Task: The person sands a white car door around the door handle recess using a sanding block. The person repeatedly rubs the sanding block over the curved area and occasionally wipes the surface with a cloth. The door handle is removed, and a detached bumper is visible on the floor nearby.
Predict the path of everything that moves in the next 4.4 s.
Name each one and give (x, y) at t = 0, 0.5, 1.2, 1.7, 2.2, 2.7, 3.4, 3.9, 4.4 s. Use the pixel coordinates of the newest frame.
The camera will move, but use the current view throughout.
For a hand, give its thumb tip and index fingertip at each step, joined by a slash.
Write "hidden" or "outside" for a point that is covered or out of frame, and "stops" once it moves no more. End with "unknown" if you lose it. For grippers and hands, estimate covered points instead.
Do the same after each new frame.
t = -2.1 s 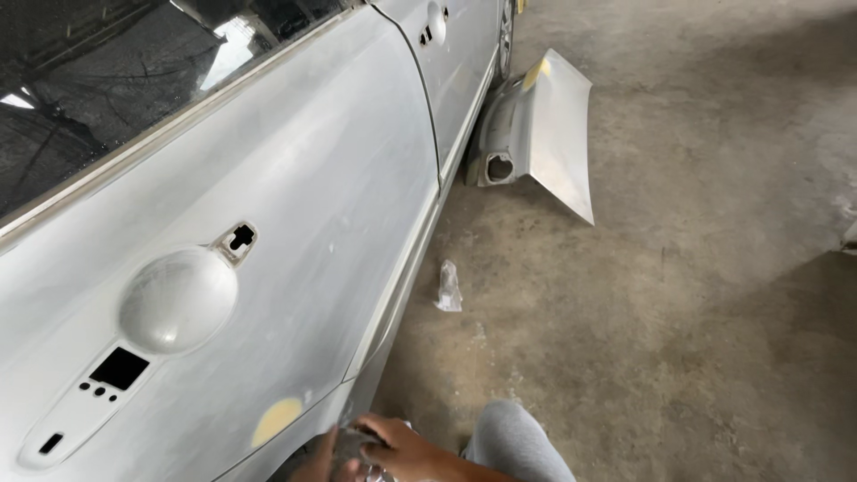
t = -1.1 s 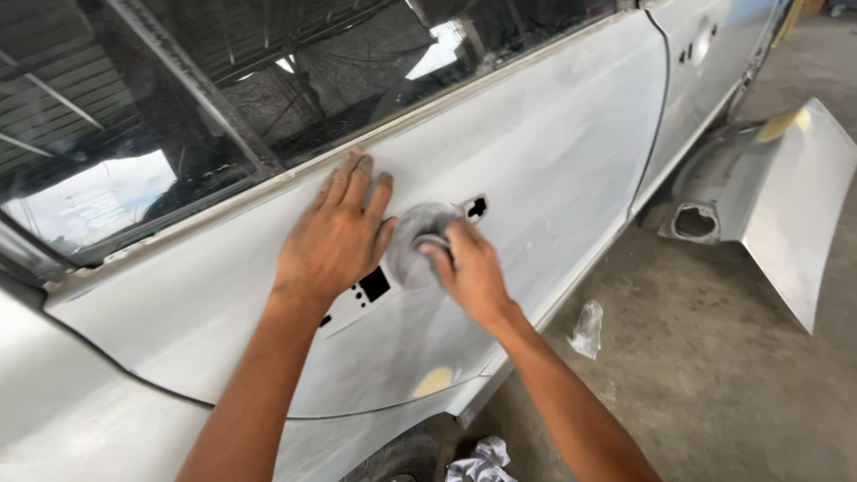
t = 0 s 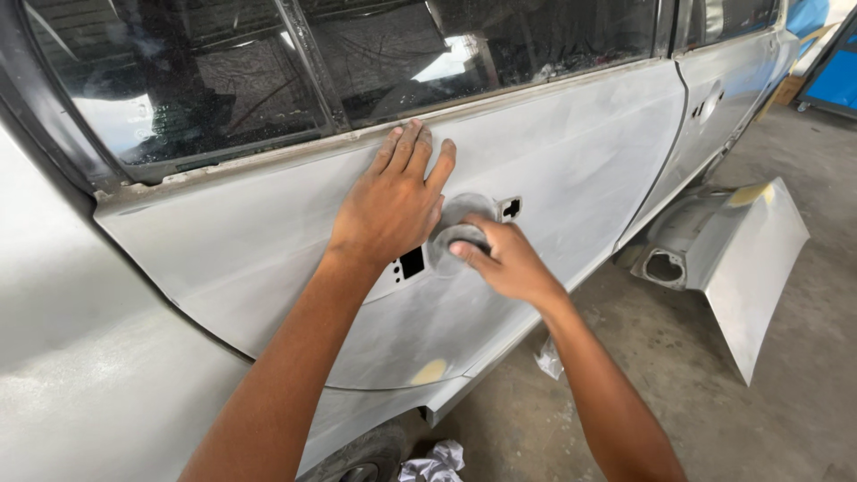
small gray sanding block: (465, 238) (457, 271) (480, 257) (441, 284) (450, 291) (446, 288) (446, 274) (451, 280) (457, 299)
right hand: (448, 260)/(453, 249) (449, 272)/(460, 243) (470, 260)/(465, 245) (452, 293)/(436, 270) (453, 294)/(435, 272) (453, 293)/(440, 266) (448, 283)/(442, 261) (451, 293)/(436, 269) (456, 306)/(444, 271)

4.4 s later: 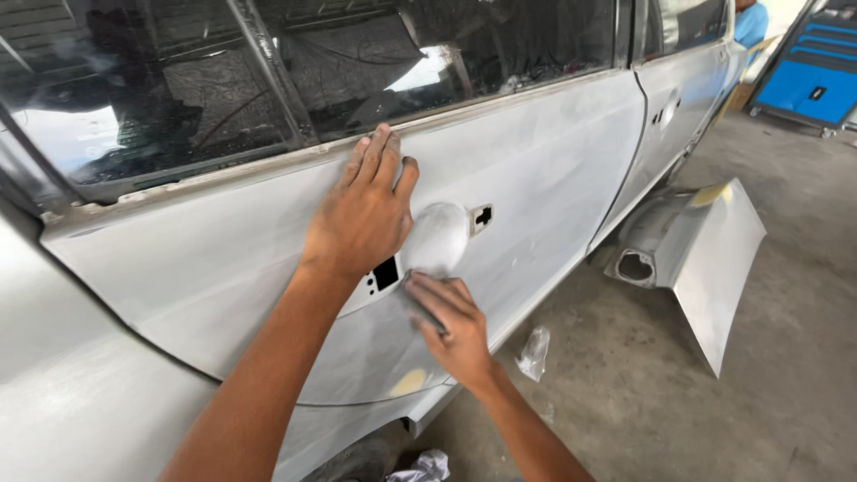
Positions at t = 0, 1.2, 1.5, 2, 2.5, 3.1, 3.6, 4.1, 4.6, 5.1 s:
small gray sanding block: (424, 307) (424, 307) (418, 306) (416, 305) (416, 300) (406, 284) (409, 267) (411, 253) (414, 248) (431, 247)
left hand: (405, 202)/(403, 162) (408, 211)/(413, 163) (404, 211)/(412, 165) (400, 207)/(416, 162) (403, 212)/(419, 161) (399, 204)/(418, 157) (393, 202)/(417, 154) (356, 192)/(412, 138) (350, 196)/(407, 136) (353, 196)/(414, 133)
right hand: (425, 313)/(411, 279) (435, 310)/(408, 275) (434, 305)/(412, 271) (432, 317)/(410, 273) (436, 318)/(411, 275) (429, 303)/(409, 266) (426, 293)/(414, 247) (421, 289)/(412, 239) (418, 280)/(412, 234) (430, 269)/(418, 230)

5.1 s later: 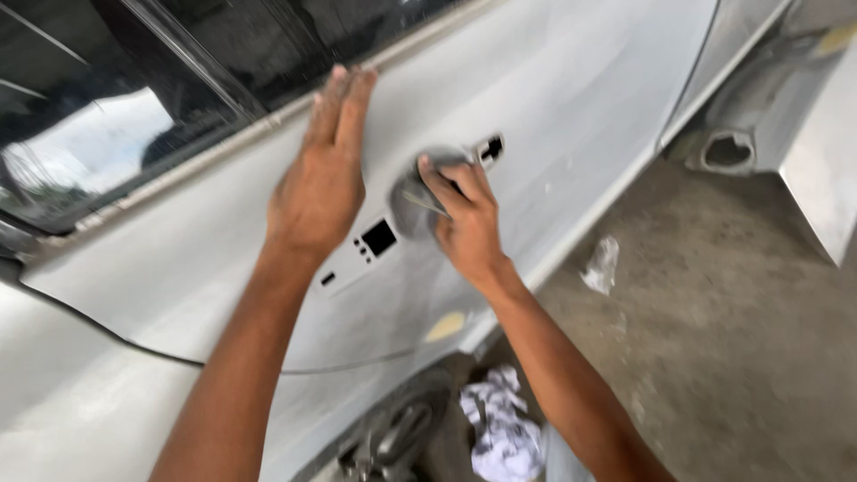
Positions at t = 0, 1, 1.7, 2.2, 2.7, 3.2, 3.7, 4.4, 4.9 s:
small gray sanding block: (424, 194) (399, 225) (404, 260) (403, 247) (401, 248) (403, 248) (520, 327) (502, 353) (507, 346)
left hand: (320, 159)/(363, 69) (319, 163)/(371, 66) (324, 161)/(372, 68) (321, 161)/(377, 67) (320, 165)/(380, 67) (321, 167)/(380, 75) (390, 196)/(401, 137) (497, 360)/(491, 359) (387, 276)/(383, 222)
right hand: (431, 217)/(402, 180) (423, 241)/(394, 203) (424, 256)/(392, 204) (423, 250)/(397, 200) (418, 253)/(391, 201) (429, 255)/(403, 205) (514, 333)/(502, 316) (505, 381)/(520, 335) (504, 350)/(495, 323)

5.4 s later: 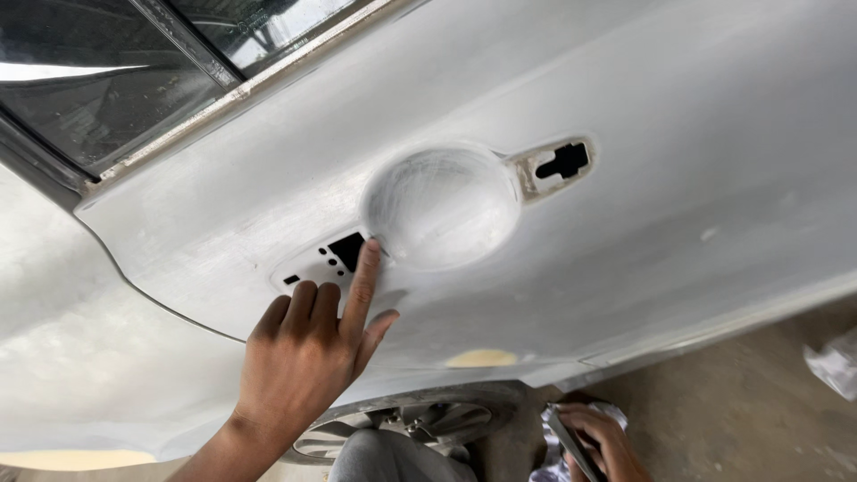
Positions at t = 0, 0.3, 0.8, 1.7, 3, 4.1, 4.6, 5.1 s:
small gray sanding block: (572, 443) (548, 444) (571, 429) (433, 269) (429, 242) (435, 249) (448, 246) (438, 245)
left hand: (387, 313)/(364, 244) (401, 324)/(375, 252) (392, 331)/(375, 263) (344, 289)/(327, 206) (344, 301)/(327, 218) (342, 286)/(345, 220) (345, 282)/(352, 215) (347, 276)/(352, 215)
right hand: (556, 446)/(561, 415) (555, 450)/(554, 422) (572, 441)/(565, 415) (417, 287)/(418, 248) (407, 292)/(401, 254) (427, 273)/(395, 244) (441, 272)/(398, 241) (434, 272)/(393, 246)

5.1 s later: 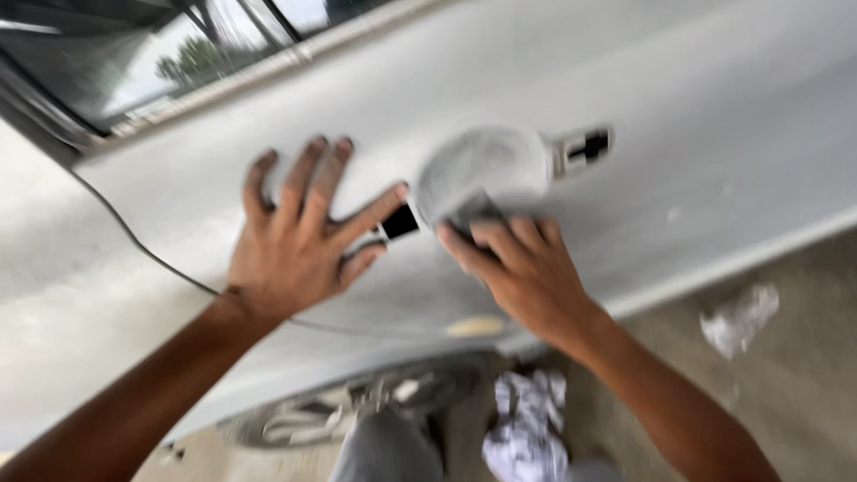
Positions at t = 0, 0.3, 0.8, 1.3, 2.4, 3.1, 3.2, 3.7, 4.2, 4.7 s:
small gray sanding block: (474, 220) (466, 213) (464, 217) (463, 213) (461, 207) (456, 212) (473, 224) (475, 216) (463, 203) (464, 200)
right hand: (466, 244)/(433, 220) (457, 248)/(431, 219) (449, 246)/(428, 220) (446, 246)/(431, 218) (461, 244)/(436, 217) (451, 237)/(434, 212) (451, 243)/(435, 221) (463, 246)/(448, 226) stops

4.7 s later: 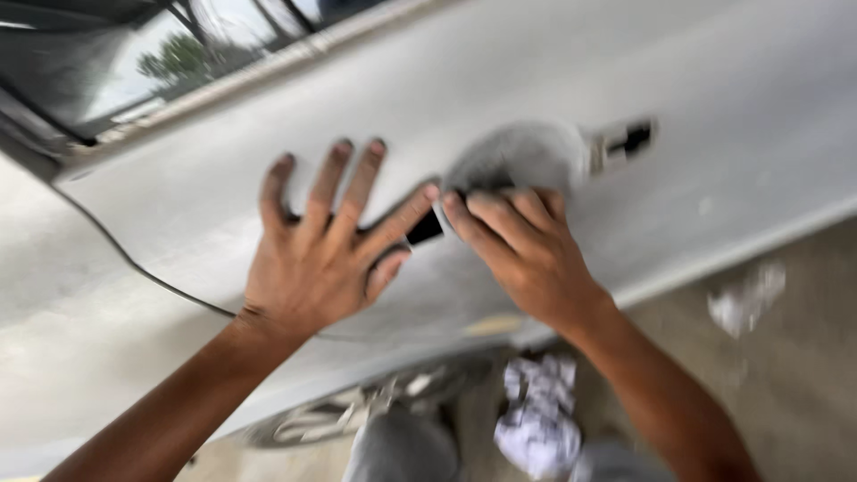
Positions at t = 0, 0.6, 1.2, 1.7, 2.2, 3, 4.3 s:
small gray sanding block: (485, 195) (499, 216) (483, 187) (543, 353) (587, 373) (609, 370) (581, 362)
left hand: (407, 252)/(433, 187) (405, 252)/(432, 193) (403, 250)/(428, 185) (469, 317)/(454, 247) (488, 381)/(473, 312) (563, 354)/(560, 317) (419, 285)/(410, 213)
right hand: (486, 250)/(460, 216) (484, 251)/(456, 210) (488, 251)/(456, 212) (567, 363)/(558, 335) (599, 378)/(595, 363) (603, 370)/(602, 344) (573, 361)/(574, 338)

